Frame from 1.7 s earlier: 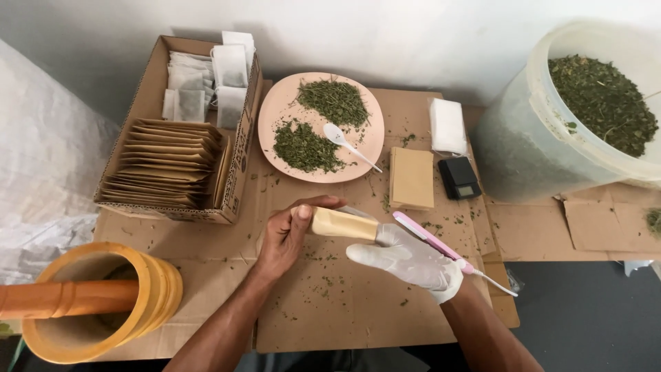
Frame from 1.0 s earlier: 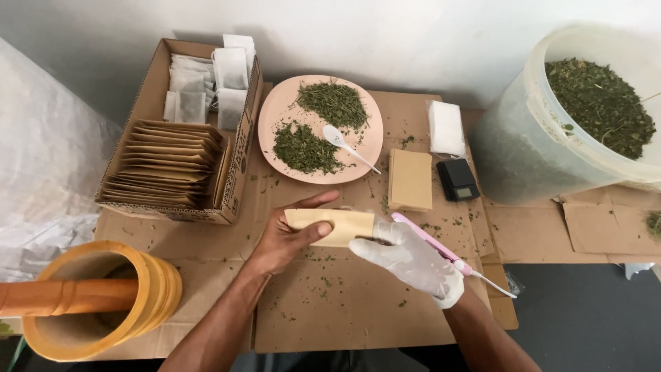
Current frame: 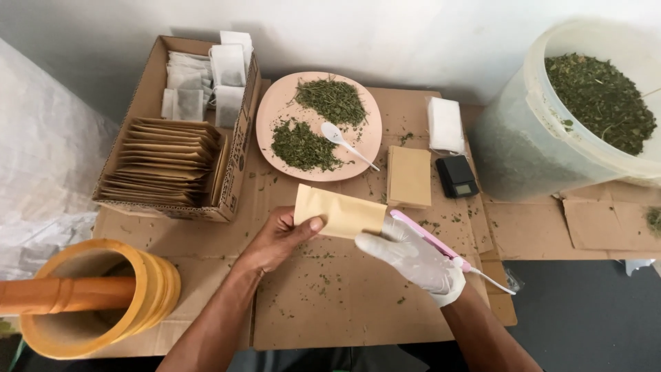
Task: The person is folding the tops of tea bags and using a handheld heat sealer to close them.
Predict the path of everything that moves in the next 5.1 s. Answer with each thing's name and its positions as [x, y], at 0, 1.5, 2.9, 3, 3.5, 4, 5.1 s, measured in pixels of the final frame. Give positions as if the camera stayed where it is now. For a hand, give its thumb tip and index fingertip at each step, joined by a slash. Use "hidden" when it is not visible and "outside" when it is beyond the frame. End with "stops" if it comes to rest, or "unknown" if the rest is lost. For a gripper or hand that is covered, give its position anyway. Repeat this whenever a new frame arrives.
kraft paper pouch: [340, 214] [334, 199] [341, 259] [338, 254] [333, 264] [330, 254] [343, 226]
left hand: [314, 226]/[318, 231] [326, 213]/[329, 215] [335, 232]/[339, 223] [330, 226]/[335, 221] [330, 230]/[333, 227] [326, 224]/[329, 217] [333, 230]/[341, 212]
right hand: [365, 241]/[349, 225] [374, 212]/[382, 190] [347, 231]/[350, 234] [348, 229]/[347, 227] [345, 235]/[347, 236] [349, 232]/[345, 231] [364, 211]/[363, 209]

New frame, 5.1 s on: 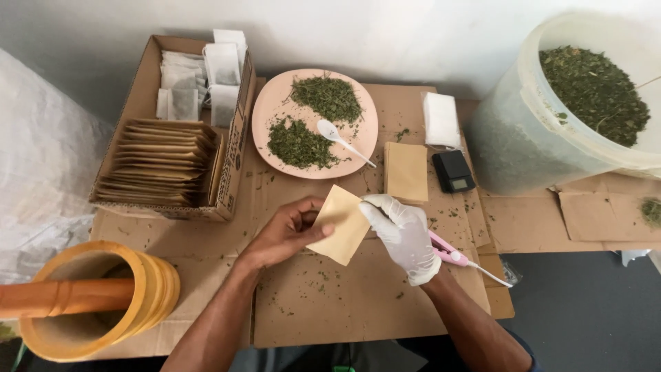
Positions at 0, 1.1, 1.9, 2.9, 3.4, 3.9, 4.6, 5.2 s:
kraft paper pouch: [340, 224] [335, 208] [336, 220] [334, 234] [332, 240] [336, 225] [341, 228] [337, 237]
pink handheld heat sealer: [435, 244] [435, 218] [372, 213] [361, 220] [359, 217] [367, 216] [371, 228] [372, 213]
left hand: [329, 228]/[337, 210] [321, 219]/[324, 212] [328, 231]/[333, 222] [333, 227]/[336, 204] [336, 229]/[339, 204] [337, 228]/[340, 215] [337, 236]/[339, 232] [321, 219]/[325, 238]
right hand: [360, 209]/[359, 207] [415, 232]/[431, 200] [363, 227]/[371, 197] [353, 228]/[359, 208] [353, 224]/[357, 206] [358, 225]/[362, 206] [368, 220]/[367, 248] [362, 221]/[363, 200]

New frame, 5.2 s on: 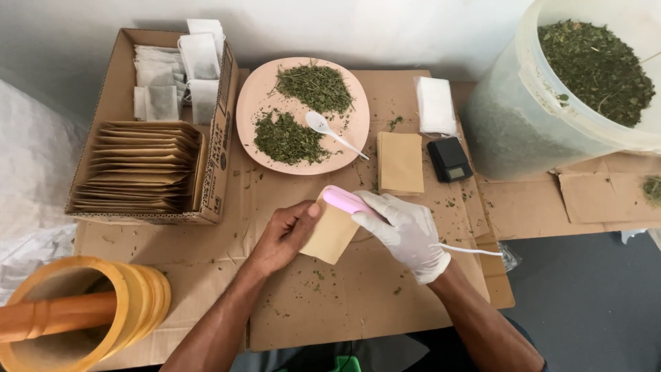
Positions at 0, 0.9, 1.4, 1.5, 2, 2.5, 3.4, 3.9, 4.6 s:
pink handheld heat sealer: [364, 210] [359, 212] [355, 215] [353, 215] [352, 216] [350, 216] [367, 215] stops
left hand: [314, 214]/[319, 233] [319, 216]/[327, 184] [326, 224]/[329, 199] [325, 222]/[330, 199] [323, 222]/[327, 200] [324, 220]/[328, 202] [312, 212]/[322, 219] [311, 213]/[323, 211] [313, 213]/[323, 212]
right hand: [355, 215]/[356, 193] [351, 216]/[353, 194] [348, 223]/[350, 202] [348, 224]/[351, 202] [346, 224]/[350, 202] [346, 226]/[351, 204] [365, 209]/[353, 224] [365, 208]/[365, 234] [364, 209]/[355, 224]

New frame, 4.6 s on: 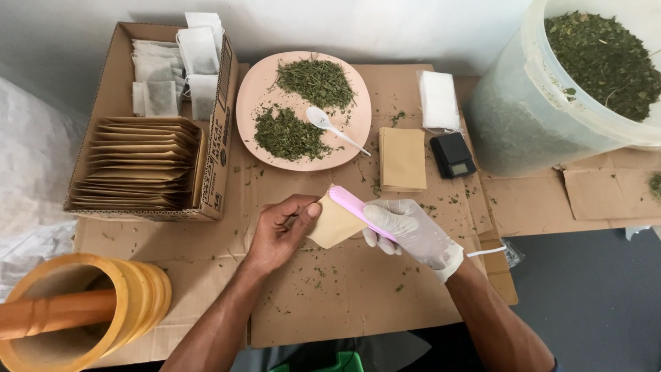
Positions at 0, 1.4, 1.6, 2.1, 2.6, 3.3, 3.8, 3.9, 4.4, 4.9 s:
kraft paper pouch: [334, 220] [328, 226] [329, 217] [313, 202] [311, 199] [314, 194] [319, 226] [317, 218] [164, 122] [146, 122]
left hand: [314, 210]/[325, 210] [316, 206]/[325, 207] [312, 204]/[319, 207] [285, 189]/[295, 189] [281, 185]/[293, 187] [281, 182]/[296, 184] [299, 208]/[318, 194] [298, 209]/[320, 194] [110, 118]/[116, 95] [105, 127]/[109, 126]
right hand: [367, 206]/[358, 222] [348, 219]/[351, 197] [362, 205]/[366, 183] [362, 225]/[367, 192] [359, 225]/[359, 199] [336, 203]/[340, 198] [331, 215]/[328, 208] [328, 216]/[328, 206] [402, 191]/[394, 173] [386, 216]/[381, 204]

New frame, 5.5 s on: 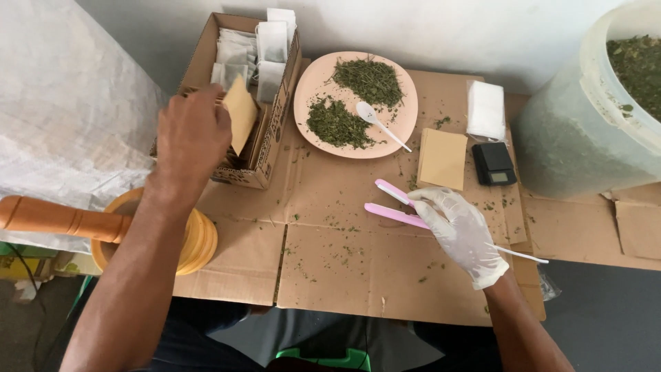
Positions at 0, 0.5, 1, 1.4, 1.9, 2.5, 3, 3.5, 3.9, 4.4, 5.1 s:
kraft paper pouch: [239, 114] [249, 124] hidden hidden hidden hidden hidden hidden hidden hidden hidden
left hand: [217, 107]/[221, 94] [236, 128]/[242, 105] [244, 140]/[254, 121] [247, 137]/[249, 118] [242, 127]/[249, 120] [352, 161]/[362, 141] [327, 166]/[336, 150] [315, 159]/[325, 150] [314, 151]/[320, 138] [239, 37]/[238, 34] [246, 72]/[224, 62]
right hand: [414, 205]/[409, 196] [414, 209]/[409, 201] [412, 208]/[408, 201] [414, 204]/[411, 194] [414, 207]/[404, 198] [363, 244]/[355, 233] [360, 231]/[351, 222] [330, 200]/[325, 196] [327, 199]/[325, 195] [334, 195]/[327, 192] [329, 200]/[327, 196]

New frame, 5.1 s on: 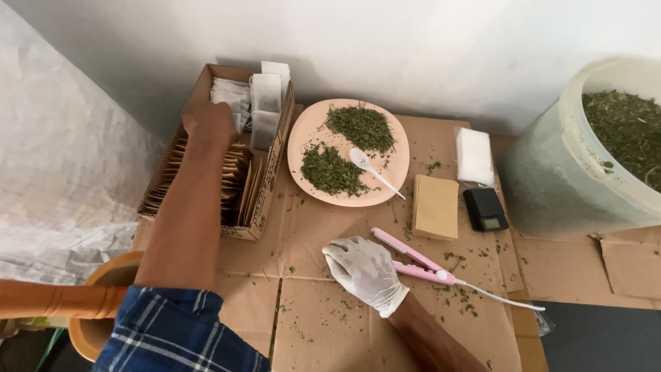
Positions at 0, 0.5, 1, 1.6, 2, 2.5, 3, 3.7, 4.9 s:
white filled tea bag: hidden hidden [227, 126] [350, 153] [382, 204] [373, 246] [369, 254] [379, 262] [359, 258]
left hand: [241, 120]/[219, 110] [244, 129]/[218, 111] [223, 108]/[213, 112] [350, 121]/[351, 117] [366, 183]/[369, 184] [364, 246]/[379, 210] [352, 239]/[356, 232] [322, 224]/[325, 241] [356, 259]/[343, 214]
right hand: [328, 256]/[326, 251] [329, 256]/[328, 251] [329, 256]/[328, 251] [377, 219]/[396, 191] [382, 221]/[400, 210] [379, 235]/[373, 225] [377, 243]/[372, 238] [386, 248]/[383, 239] [379, 243]/[379, 225]

